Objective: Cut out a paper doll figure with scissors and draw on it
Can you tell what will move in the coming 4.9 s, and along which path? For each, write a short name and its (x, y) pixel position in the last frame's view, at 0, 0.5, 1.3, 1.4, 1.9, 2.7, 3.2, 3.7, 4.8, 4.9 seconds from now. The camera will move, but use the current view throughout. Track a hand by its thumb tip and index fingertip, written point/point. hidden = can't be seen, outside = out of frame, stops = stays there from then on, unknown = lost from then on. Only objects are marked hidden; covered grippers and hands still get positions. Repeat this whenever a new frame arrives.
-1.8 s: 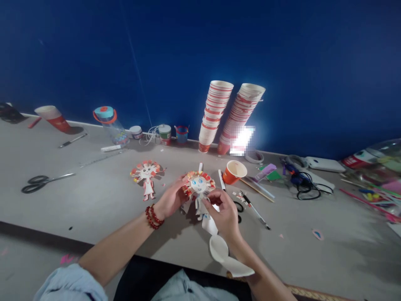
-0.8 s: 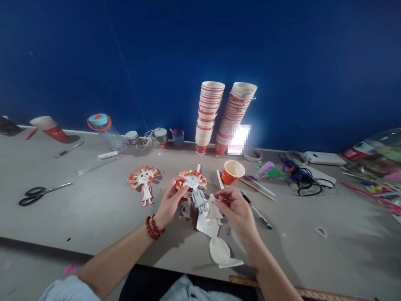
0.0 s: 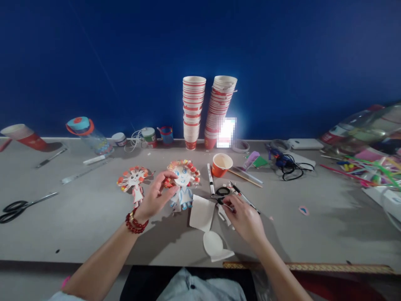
paper doll with orange hair and blue dress: (182, 182) (201, 200) stops
left hand: (177, 187)/(177, 179) (196, 201)/(199, 197) (196, 204)/(201, 186) (197, 204)/(202, 186) (198, 202)/(201, 183) (196, 230)/(202, 214) (195, 231)/(203, 214) (193, 230)/(203, 215) (192, 234)/(202, 217) (192, 233)/(201, 218)
right hand: (227, 205)/(225, 205) (210, 220)/(209, 213) (208, 216)/(205, 211) (208, 216)/(204, 211) (209, 217)/(204, 214) (206, 218)/(201, 215) (209, 215)/(205, 215) stops

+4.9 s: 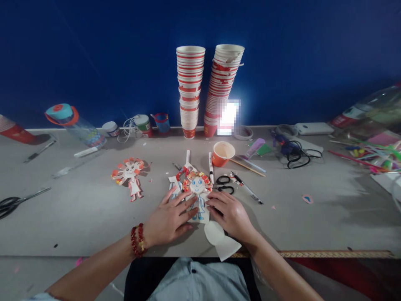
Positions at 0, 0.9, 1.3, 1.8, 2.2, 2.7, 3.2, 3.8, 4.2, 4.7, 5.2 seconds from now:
black and white pen: (247, 188) (247, 188) (247, 188) (247, 188) (238, 178) (248, 198) (225, 194) (222, 198) (221, 200) stops
left hand: (191, 225)/(201, 210) (190, 224)/(200, 210) (193, 226)/(200, 210) (196, 230)/(200, 208) (198, 231)/(201, 208) (198, 237)/(200, 208) (197, 235)/(201, 208) (197, 234)/(203, 210) (197, 234)/(203, 209) (198, 234)/(202, 211) (197, 231)/(202, 211)
right hand: (210, 206)/(205, 206) (203, 214)/(201, 202) (203, 214)/(201, 203) (215, 207)/(210, 202) (240, 181)/(237, 175) (227, 196)/(221, 192) (210, 194)/(210, 197) (208, 196)/(207, 199) (208, 197)/(206, 199) (209, 198)/(207, 201) (210, 198)/(208, 203)

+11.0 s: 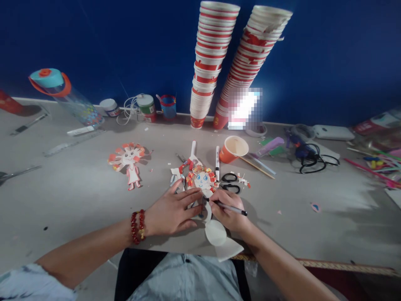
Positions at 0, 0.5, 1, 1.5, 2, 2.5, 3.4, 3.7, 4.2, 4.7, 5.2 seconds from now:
right hand: (214, 201)/(213, 206) (214, 206)/(213, 211) (215, 199)/(213, 203) (213, 199)/(212, 203) (215, 201)/(213, 206) (214, 204)/(214, 209) (215, 206)/(215, 212) (214, 206)/(214, 211) (214, 206)/(213, 211) (215, 209)/(215, 214) (216, 210)/(217, 216)

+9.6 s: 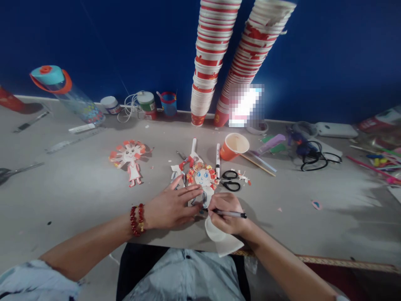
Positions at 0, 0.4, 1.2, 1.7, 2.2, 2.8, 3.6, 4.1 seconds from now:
left hand: (194, 218)/(201, 208) (194, 220)/(201, 208) (190, 211)/(201, 207) (186, 207)/(202, 204) (187, 209)/(203, 204) stops

